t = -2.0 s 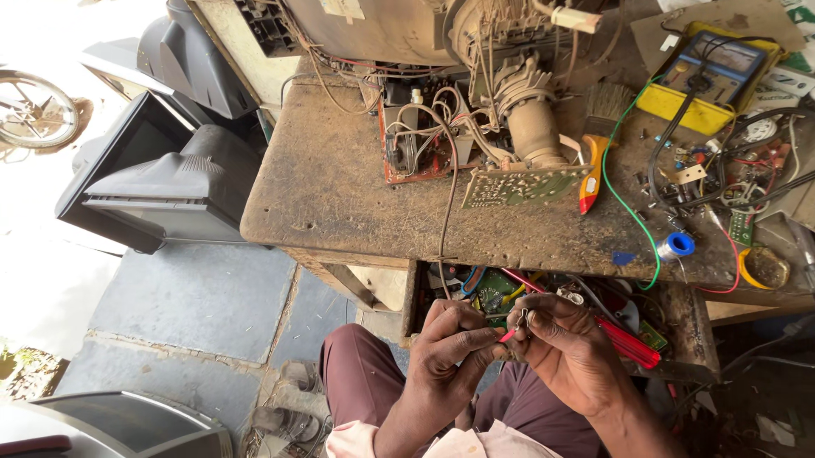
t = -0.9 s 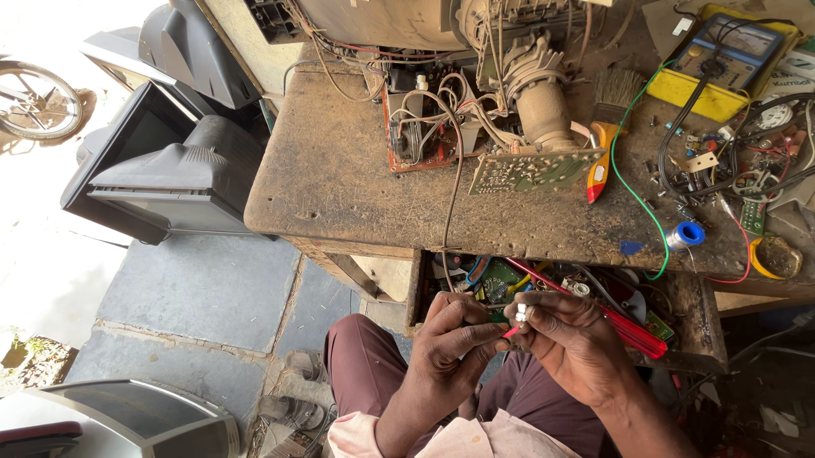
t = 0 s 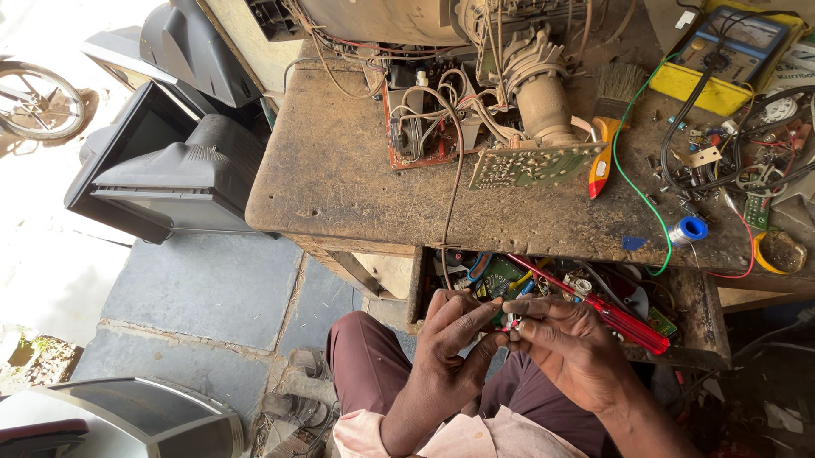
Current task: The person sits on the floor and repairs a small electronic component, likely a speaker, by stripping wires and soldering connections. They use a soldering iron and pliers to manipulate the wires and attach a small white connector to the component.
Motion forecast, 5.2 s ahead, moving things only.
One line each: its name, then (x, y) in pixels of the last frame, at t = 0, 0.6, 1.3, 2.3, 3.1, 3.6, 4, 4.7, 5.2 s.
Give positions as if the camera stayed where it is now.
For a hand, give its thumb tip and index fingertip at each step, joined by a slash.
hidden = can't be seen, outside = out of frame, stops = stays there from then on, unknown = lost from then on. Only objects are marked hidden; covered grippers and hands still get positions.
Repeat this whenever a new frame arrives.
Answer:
small metal anode clip: (516, 323) (511, 317) (512, 318) (512, 331) (512, 331) (509, 333) (507, 337) (525, 337) (535, 341)
dusty red high-voltage wire: (450, 214) (446, 213) (435, 215) (430, 215) (437, 215) (435, 217) (436, 217) (448, 210) (443, 215)
left hand: (509, 340)/(502, 302) (509, 334)/(507, 308) (503, 340)/(505, 304) (504, 336)/(508, 312) (507, 337)/(505, 317) (505, 338)/(502, 321) (504, 345)/(500, 323) (507, 357)/(518, 326) (515, 352)/(518, 324)
right hand: (529, 326)/(513, 308) (528, 330)/(516, 308) (525, 328)/(516, 303) (526, 337)/(528, 307) (529, 338)/(528, 322) (521, 336)/(515, 319) (520, 344)/(511, 327) (529, 359)/(528, 330) (538, 356)/(538, 334)

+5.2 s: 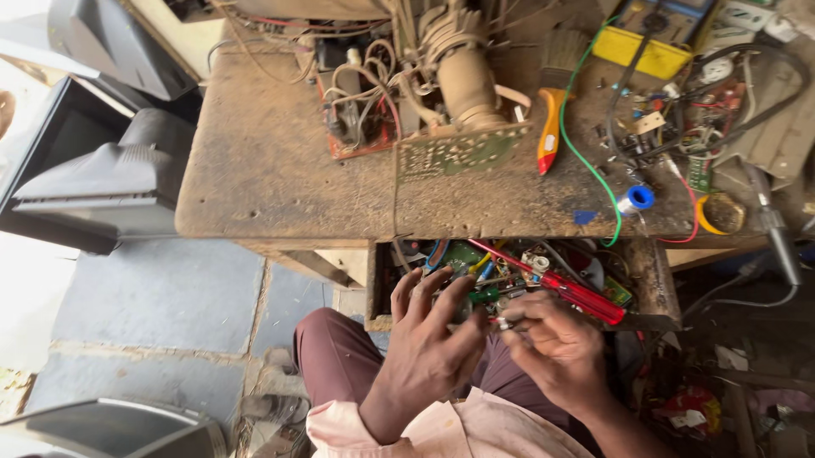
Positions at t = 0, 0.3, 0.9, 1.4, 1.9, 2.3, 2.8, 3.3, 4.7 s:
small metal anode clip: (503, 323) (511, 331) (511, 343) (507, 333) (509, 321) (509, 311) (503, 309) hidden (477, 329)
dusty red high-voltage wire: (396, 204) (394, 200) (403, 208) (406, 207) (402, 203) (397, 204) (397, 205) (398, 207) (386, 224)
round yellow flux tin: (721, 214) (721, 214) (721, 214) (721, 214) (738, 224) (528, 300) (516, 304) (510, 307) (730, 201)
soldering iron: (773, 223) (773, 223) (773, 223) (773, 223) (773, 223) (773, 223) (773, 223) (773, 223) (810, 225)
left hand: (483, 337)/(483, 309) (483, 345)/(490, 325) (481, 348)/(490, 330) (482, 351)/(490, 315) (473, 343)/(491, 314) (478, 343)/(486, 320) (478, 334)/(483, 318) (481, 337)/(483, 317) (452, 347)/(460, 319)
right hand: (508, 336)/(506, 315) (519, 346)/(525, 314) (519, 353)/(522, 328) (710, 231)/(765, 211) (692, 244)/(742, 219) (532, 322)/(550, 276) (528, 322)/(534, 291) (525, 326)/(525, 299) (795, 253)/outside

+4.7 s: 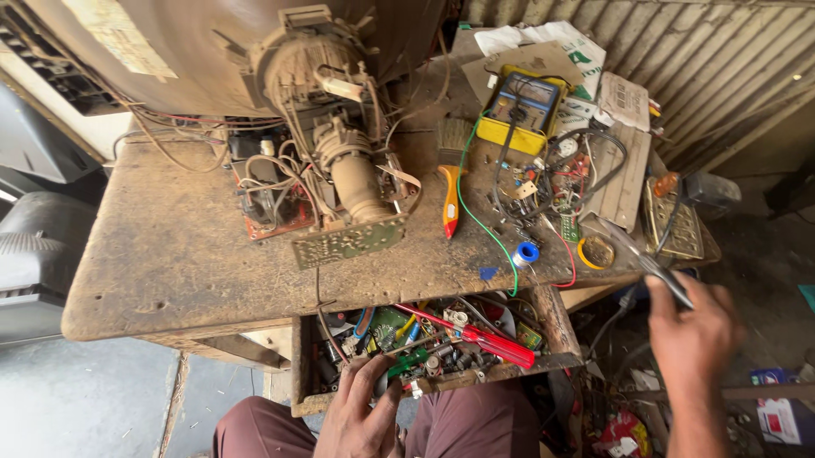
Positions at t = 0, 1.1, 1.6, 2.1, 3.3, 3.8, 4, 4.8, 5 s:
small metal anode clip: (415, 388) (415, 385) (417, 385) (435, 392) (437, 400) (435, 410) (432, 411) (436, 417) (435, 417)
grey rubber anode cap: hidden hidden hidden (405, 385) (405, 389) (409, 395) (409, 395) (414, 398) (414, 398)
dusty red high-voltage wire: (318, 295) (315, 302) (318, 302) (332, 276) (334, 267) (337, 270) (338, 272) stops
soldering iron: (647, 262) (631, 344) (627, 342) (630, 371) (545, 350) (535, 346) (528, 346) (523, 340) (516, 342)
left hand: (393, 411)/(397, 380) (393, 402)/(398, 376) (397, 403)/(401, 375) (414, 412)/(417, 382) (416, 426)/(420, 390) (412, 429)/(418, 399) (412, 429)/(418, 400) stops
right hand: (654, 281)/(670, 278) (660, 373)/(664, 357) (656, 371)/(662, 355) (673, 377)/(657, 358) (597, 331)/(582, 321) (582, 321)/(567, 308) (575, 322)/(561, 306) (564, 311)/(550, 301) (562, 318)/(547, 308)

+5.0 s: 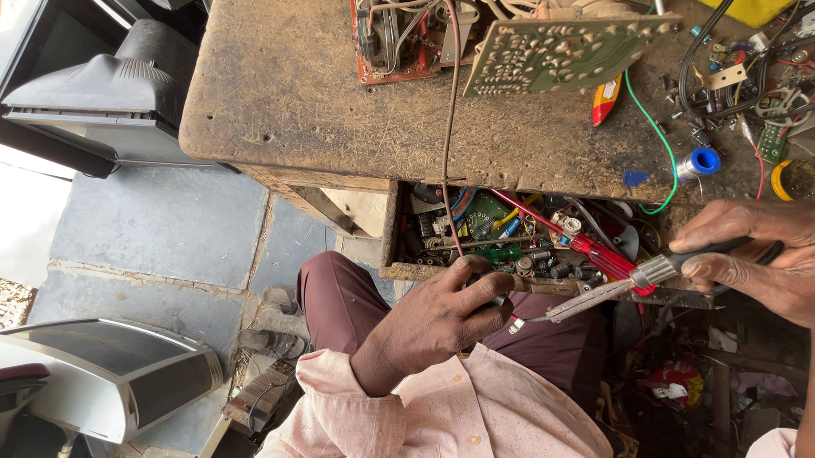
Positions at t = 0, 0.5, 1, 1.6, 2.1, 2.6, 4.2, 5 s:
small metal anode clip: (516, 326) (521, 329) (522, 328) (524, 326) (523, 325) (526, 332) (474, 316) (454, 351)
grey rubber anode cap: (497, 302) (503, 303) (504, 304) (502, 303) (500, 303) (483, 297) (469, 285) (464, 301)
dusty red high-voltage wire: (447, 150) (449, 150) (451, 151) (450, 149) (445, 148) (438, 148) (459, 123) (453, 137)
soldering iron: (651, 272) (652, 269) (652, 267) (658, 264) (670, 256) (789, 301) hidden hidden
left hand: (489, 332)/(502, 310) (488, 333)/(509, 312) (489, 333)/(509, 313) (490, 334)/(508, 313) (492, 333)/(503, 312) (498, 327)/(506, 317) (478, 307)/(478, 299) (445, 326)/(435, 300)
right hand: (694, 262)/(675, 247) (694, 259)/(670, 240) (691, 252)/(674, 239) (699, 237)/(687, 231) (725, 240)/(706, 223) (791, 265)/(774, 250) (701, 266)/(724, 237) (450, 251)/(451, 257)

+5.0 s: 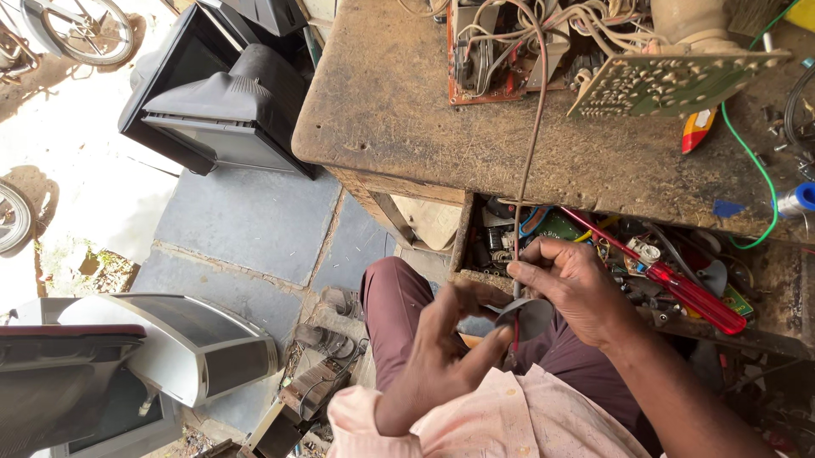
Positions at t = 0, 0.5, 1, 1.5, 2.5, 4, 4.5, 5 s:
small metal anode clip: (513, 361) (508, 344) (500, 346) (491, 347) (479, 354) (481, 335) (482, 339) (484, 345)
grey rubber anode cap: (525, 317) (526, 315) (489, 306) (489, 307) (482, 321) (484, 334) stops
dusty red high-voltage wire: (530, 159) (535, 164) (517, 148) (516, 151) (508, 156) (516, 154) (517, 161) (511, 165)
left hand: (507, 335)/(499, 310) (518, 306)/(531, 293) (475, 299)/(502, 279) (483, 303)/(497, 279) (468, 309)/(495, 292) (474, 361)/(497, 317) (470, 362)/(496, 300) (468, 360)/(499, 324)
right hand: (513, 268)/(513, 274) (523, 265)/(514, 258) (499, 356)/(514, 316) (486, 362)/(506, 336) (520, 298)/(517, 269) (489, 238)/(480, 244) (496, 361)/(499, 329) (496, 361)/(490, 334)

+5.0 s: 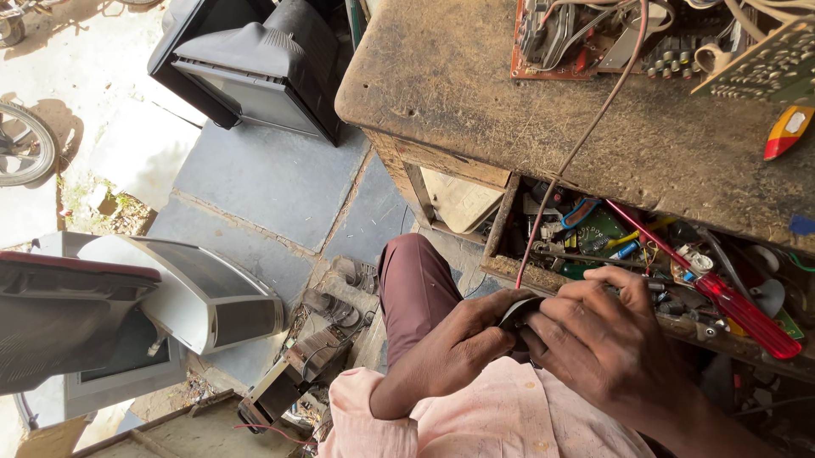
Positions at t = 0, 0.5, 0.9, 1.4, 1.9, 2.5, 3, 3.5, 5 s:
grey rubber anode cap: (520, 313) (529, 336) (527, 323) (527, 319) (532, 319) (534, 323) (530, 319) (535, 325) (534, 333)
dusty red high-voltage wire: (583, 140) (593, 141) (590, 144) (593, 140) (587, 134) (591, 136) (589, 140) (587, 143) (600, 142)
left hand: (506, 339)/(541, 307) (510, 333)/(539, 314) (515, 327)/(544, 310) (517, 335)/(550, 310) (532, 339)/(549, 305) (530, 330)/(549, 321) (528, 323)/(545, 316) (520, 326)/(546, 303) (530, 337)/(553, 306)
right hand: (535, 345)/(535, 316) (567, 319)/(566, 311) (536, 351)/(543, 319) (545, 345)/(541, 318) (556, 336)/(554, 312) (548, 275)/(532, 262) (536, 254)/(522, 255) (539, 257)/(532, 243) (552, 351)/(540, 314)

